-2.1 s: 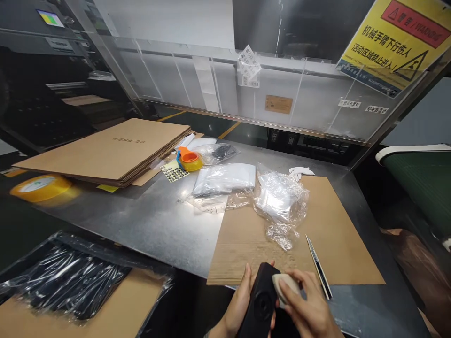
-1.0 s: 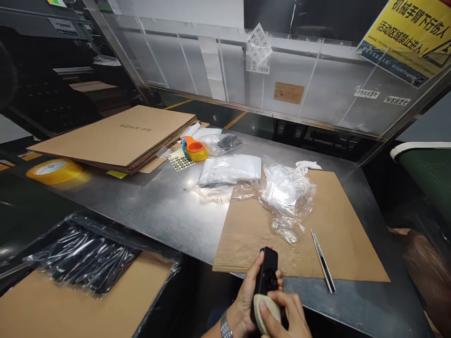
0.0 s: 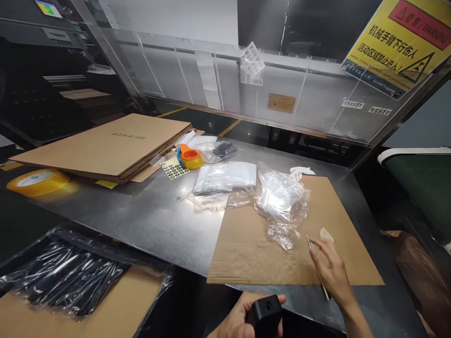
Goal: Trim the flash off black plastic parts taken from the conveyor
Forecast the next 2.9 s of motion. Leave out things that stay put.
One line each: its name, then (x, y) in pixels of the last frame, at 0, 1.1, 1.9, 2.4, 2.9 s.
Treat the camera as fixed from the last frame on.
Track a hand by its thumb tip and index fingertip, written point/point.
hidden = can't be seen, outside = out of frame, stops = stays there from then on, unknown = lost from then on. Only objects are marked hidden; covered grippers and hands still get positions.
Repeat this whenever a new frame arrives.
black plastic housing: (266, 316) (280, 315) (277, 314) (275, 315) (268, 311)
left hand: (248, 337)/(285, 302) (280, 318)/(292, 310) unknown
right hand: (312, 255)/(309, 245) (296, 321)/(295, 307) (292, 319)/(287, 300) (293, 317)/(290, 306) (307, 274)/(299, 273)

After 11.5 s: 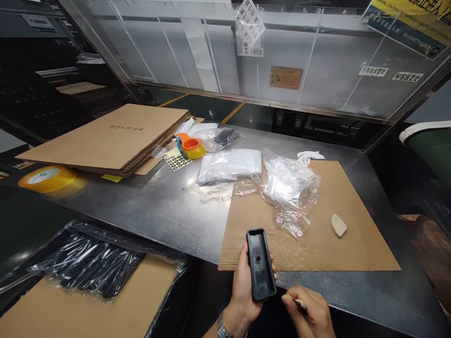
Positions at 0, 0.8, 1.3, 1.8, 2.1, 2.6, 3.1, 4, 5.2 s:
black plastic housing: (260, 264) (278, 289) (286, 307) (281, 299) (284, 298) (276, 290) (274, 287) (274, 276) (282, 291)
utility knife: (300, 302) (286, 299) (303, 270) (316, 263) (306, 271) (295, 299) (319, 291) (319, 301) (298, 290)
left hand: (251, 243)/(270, 254) (271, 256)/(287, 278) (274, 269)/(300, 316) (270, 264)/(295, 301) (274, 269)/(292, 288) (267, 260)/(281, 276) (265, 256)/(291, 284) (271, 268)/(264, 250) (288, 296)/(277, 265)
right hand: (285, 299)/(286, 310) (273, 297)/(290, 311) (288, 272)/(281, 272) (296, 258)/(292, 259) (291, 265)/(293, 284) (281, 318)/(280, 279) (301, 283)/(294, 290) (330, 318)/(298, 281) (299, 295)/(290, 280)

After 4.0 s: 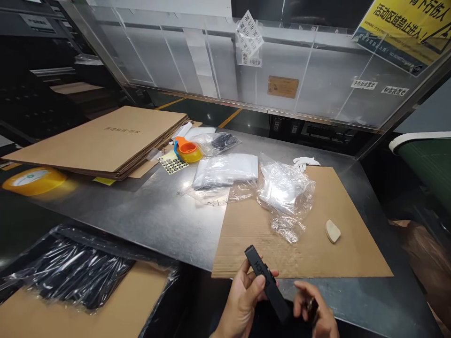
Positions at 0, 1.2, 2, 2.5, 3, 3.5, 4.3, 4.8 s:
black plastic housing: (268, 284) (277, 297) (279, 299) (281, 302) (281, 301) (282, 304) (280, 302) (277, 297)
utility knife: (312, 309) (293, 297) (299, 288) (294, 294) (291, 284) (305, 283) (314, 266) (317, 250)
left hand: (265, 274)/(259, 257) (281, 304)/(271, 272) (285, 305)/(276, 273) (283, 311)/(276, 278) (284, 314)/(280, 283) (289, 318)/(282, 285) (286, 313)/(281, 281) (280, 301)/(275, 273)
right hand: (323, 325)/(292, 288) (292, 303)/(284, 288) (300, 294)/(290, 282) (295, 301)/(286, 283) (293, 285)/(285, 289) (285, 289)/(284, 292) (298, 263)/(304, 280) (315, 250)/(313, 246)

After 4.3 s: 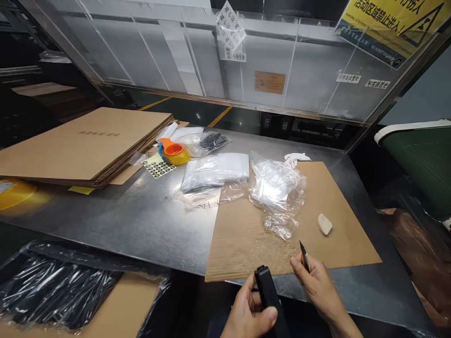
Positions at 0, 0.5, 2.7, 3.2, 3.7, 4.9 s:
black plastic housing: (271, 301) (269, 296) hidden (279, 271) (279, 271) (280, 263)
utility knife: (306, 261) (310, 245) (340, 291) stops
small clear plastic bag: hidden hidden (277, 193) (287, 229) (281, 253) (246, 242)
left hand: (277, 311)/(274, 278) (273, 299)/(269, 270) unknown
right hand: (290, 259)/(297, 274) (309, 244)/(306, 240) (284, 194)/(283, 193) (291, 214)/(283, 220) (289, 234)/(297, 241) (282, 264)/(284, 261)

